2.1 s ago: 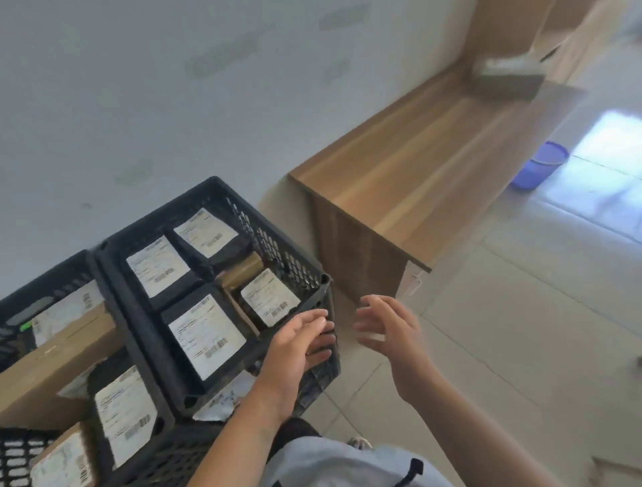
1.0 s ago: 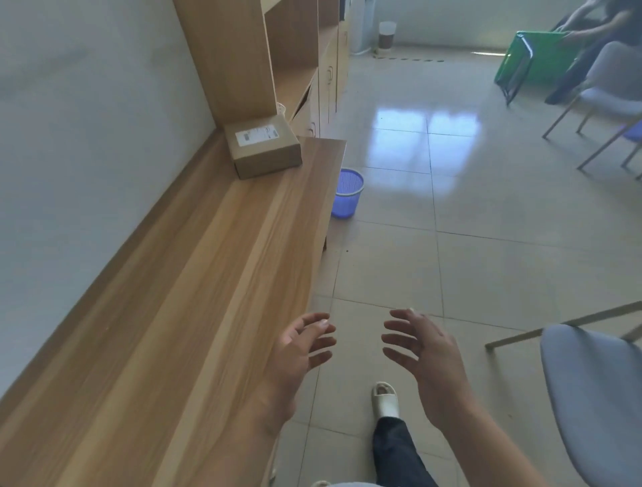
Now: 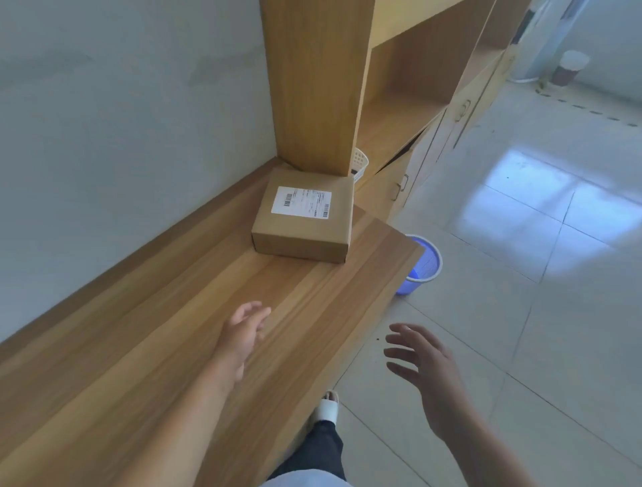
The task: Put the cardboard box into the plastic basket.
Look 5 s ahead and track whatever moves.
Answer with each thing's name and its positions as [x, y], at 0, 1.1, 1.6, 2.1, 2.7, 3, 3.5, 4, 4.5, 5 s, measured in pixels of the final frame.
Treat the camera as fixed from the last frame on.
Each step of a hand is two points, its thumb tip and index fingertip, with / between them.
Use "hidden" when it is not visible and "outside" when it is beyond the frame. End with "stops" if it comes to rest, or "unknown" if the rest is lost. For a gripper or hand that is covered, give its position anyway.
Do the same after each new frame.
square brown cardboard box with white shipping label: [304, 213] [304, 216] [283, 292] [292, 288] [281, 303] [260, 276] [270, 175] [397, 195] [464, 217] [479, 233]
left hand: [267, 311]/[266, 308] [285, 243]/[270, 243] [335, 308]/[333, 321] [289, 314]/[292, 312] [244, 317]/[236, 324] [220, 296]/[202, 311] [269, 258]/[200, 237] [459, 280]/[355, 273] [526, 332]/[457, 307] [549, 356]/[477, 331]
right hand: [401, 332]/[389, 333] [341, 231]/[343, 229] [301, 248]/[287, 243] [317, 242]/[314, 237] [317, 284]/[320, 291] [296, 255]/[298, 255] [345, 151]/[326, 140] [494, 181]/[457, 162] [522, 192]/[511, 172] [532, 201]/[518, 180]

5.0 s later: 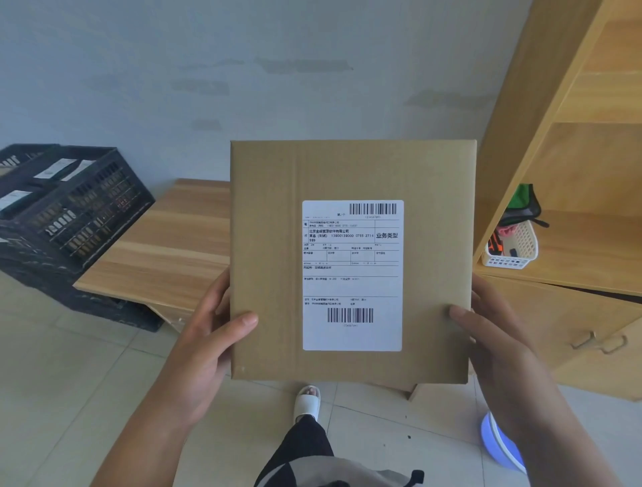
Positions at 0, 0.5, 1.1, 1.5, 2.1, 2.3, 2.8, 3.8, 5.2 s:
square brown cardboard box with white shipping label: [352, 262] [296, 270] outside outside outside outside outside outside outside
left hand: [254, 321]/[252, 266] [205, 331]/[201, 280] outside outside outside outside outside outside outside
right hand: [454, 312]/[443, 270] [384, 301]/[371, 274] [73, 296]/[75, 278] outside outside outside outside outside outside

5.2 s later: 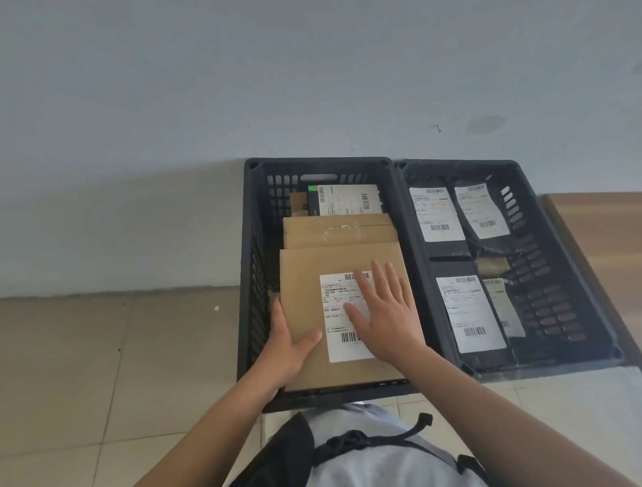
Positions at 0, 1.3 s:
square brown cardboard box with white shipping label: [343, 313] [356, 315]
left hand: [321, 325]/[276, 292] [345, 307]/[314, 274]
right hand: [349, 300]/[359, 263] [371, 302]/[369, 269]

